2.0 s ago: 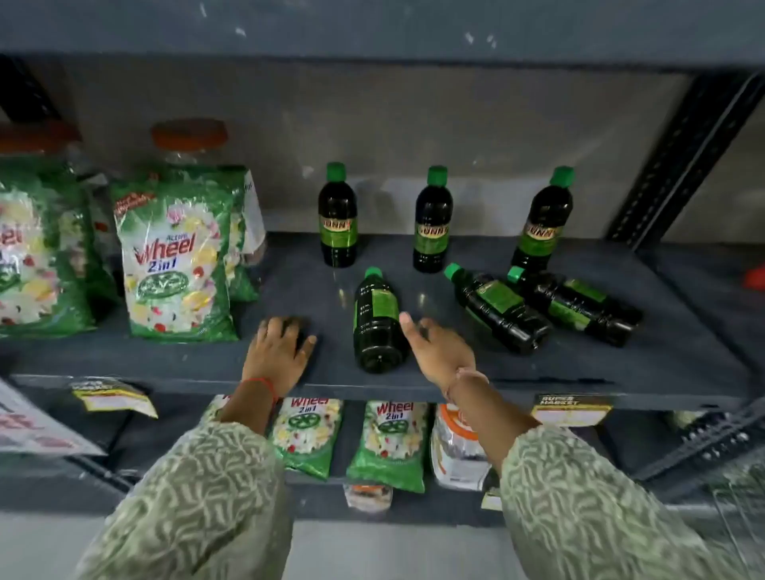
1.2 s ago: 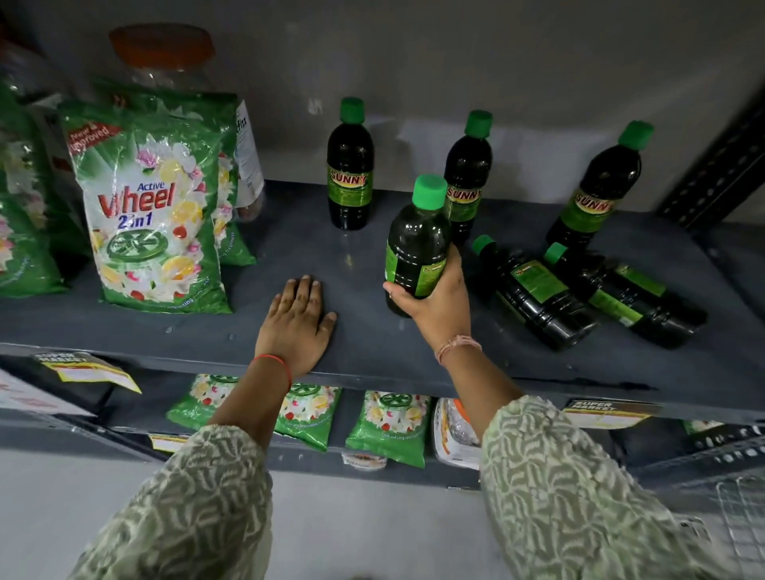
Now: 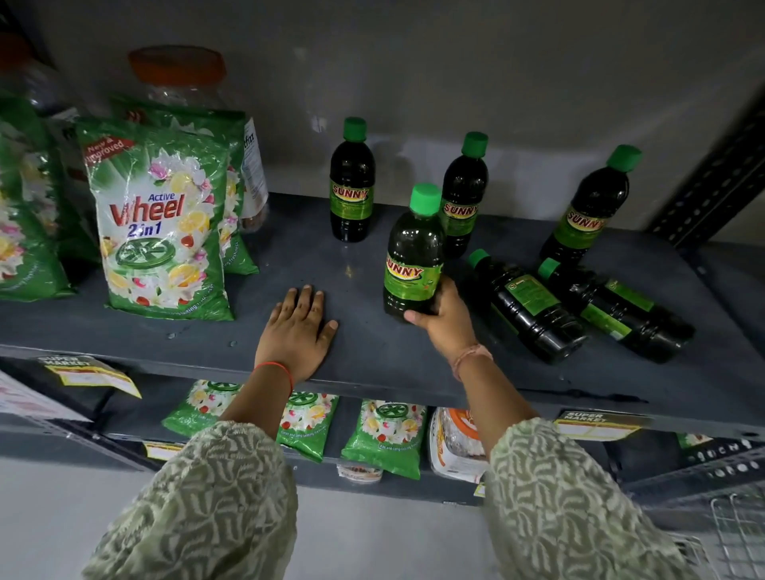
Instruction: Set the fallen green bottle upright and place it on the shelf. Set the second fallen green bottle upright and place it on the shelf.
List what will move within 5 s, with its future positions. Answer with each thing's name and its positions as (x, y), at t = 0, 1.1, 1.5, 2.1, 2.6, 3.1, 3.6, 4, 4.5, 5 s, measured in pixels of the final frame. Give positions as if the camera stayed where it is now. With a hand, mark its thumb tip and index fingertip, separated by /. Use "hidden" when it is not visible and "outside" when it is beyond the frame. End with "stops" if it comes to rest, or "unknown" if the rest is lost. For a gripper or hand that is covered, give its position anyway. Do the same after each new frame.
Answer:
dark Sunny bottle with green cap: (414, 255) (421, 309) stops
dark Sunny bottle with green cap: (527, 306) (527, 306) (527, 306) (517, 259) (506, 270) (500, 270) (501, 268) (505, 283) (509, 317) (511, 323)
dark Sunny bottle with green cap: (618, 310) (618, 310) (618, 310) (618, 310) (618, 310) (618, 310) (618, 310) (618, 310) (618, 310) (605, 300)
left hand: (332, 317)/(317, 285) (336, 324)/(324, 293) (353, 325)/(343, 294) (353, 322)/(343, 292) (354, 322)/(343, 292) (354, 323)/(343, 292) (354, 322)/(343, 292) (354, 325)/(343, 295) (359, 329)/(351, 300) (366, 338)/(363, 304)
right hand: (405, 315)/(421, 282) (399, 378)/(428, 336) (439, 343)/(513, 288) (474, 283)/(544, 270) (472, 316)/(527, 272) (486, 330)/(505, 284) (480, 330)/(506, 295) (475, 344)/(501, 314) (480, 381)/(503, 344) (602, 314)/(646, 288)

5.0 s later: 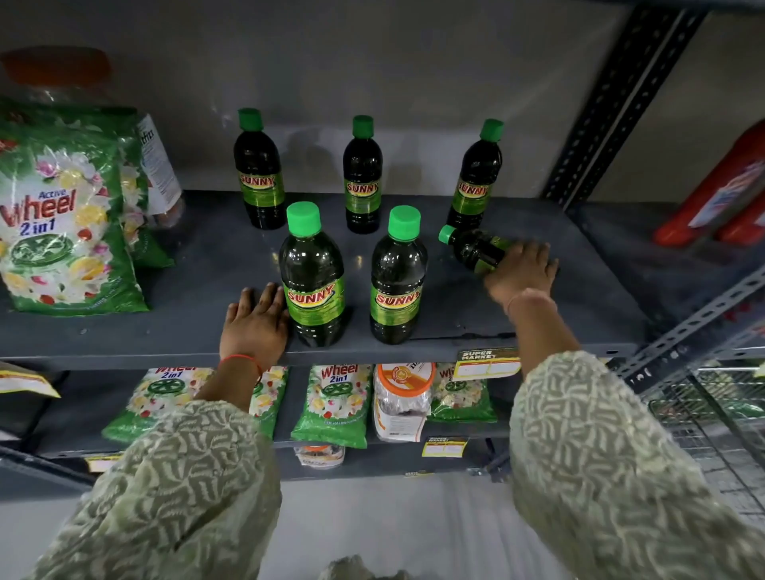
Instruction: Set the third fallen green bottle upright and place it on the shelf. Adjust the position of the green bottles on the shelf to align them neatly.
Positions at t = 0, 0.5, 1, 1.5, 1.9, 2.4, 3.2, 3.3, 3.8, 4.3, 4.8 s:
dark Sunny bottle with green cap: (490, 255) (488, 243) (473, 235) (473, 233) (469, 231) (470, 234) (478, 274) (480, 278) (480, 282) (483, 285) (527, 283)
left hand: (284, 313)/(280, 283) (281, 312)/(278, 283) (280, 314)/(278, 283) (282, 312)/(280, 286) (282, 313)/(280, 286) (282, 312)/(279, 285) (283, 311)/(278, 282) (283, 312)/(280, 283) (233, 314)/(242, 334) (409, 339)/(378, 310) (409, 336)/(385, 309)
right hand: (488, 267)/(522, 240) (465, 253)/(510, 251) (441, 261)/(485, 237) (440, 277)/(492, 250) (459, 282)/(476, 261) (458, 288)/(480, 264) (449, 328)/(478, 300) (450, 333)/(478, 303) (447, 343)/(485, 298) (454, 338)/(486, 307) (490, 336)/(523, 307)

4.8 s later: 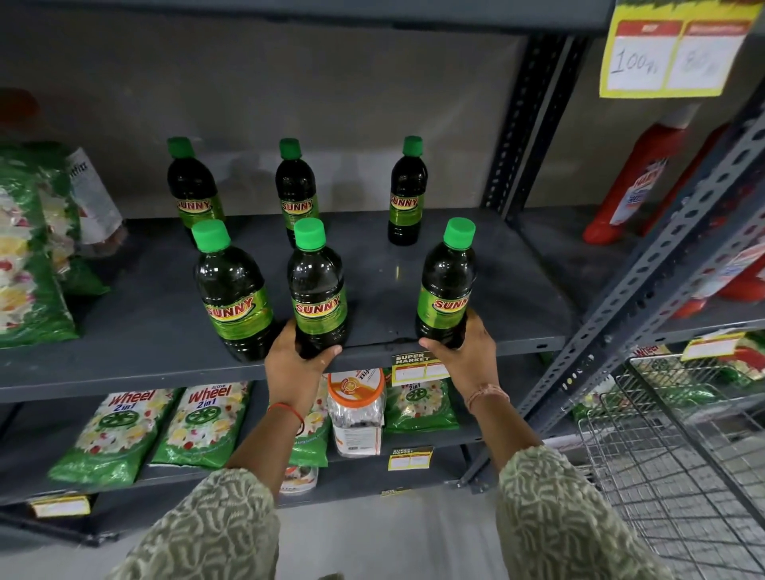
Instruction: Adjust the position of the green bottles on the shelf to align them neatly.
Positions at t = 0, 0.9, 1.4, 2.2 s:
dark Sunny bottle with green cap: (232, 292) (234, 291) (160, 294) (147, 295)
left hand: (339, 344)/(316, 319) (275, 341)/(223, 311) (210, 341)/(172, 321) (192, 353)/(146, 323)
right hand: (420, 339)/(452, 309) (302, 352)/(341, 307) (285, 349)/(326, 311) (281, 350)/(322, 316)

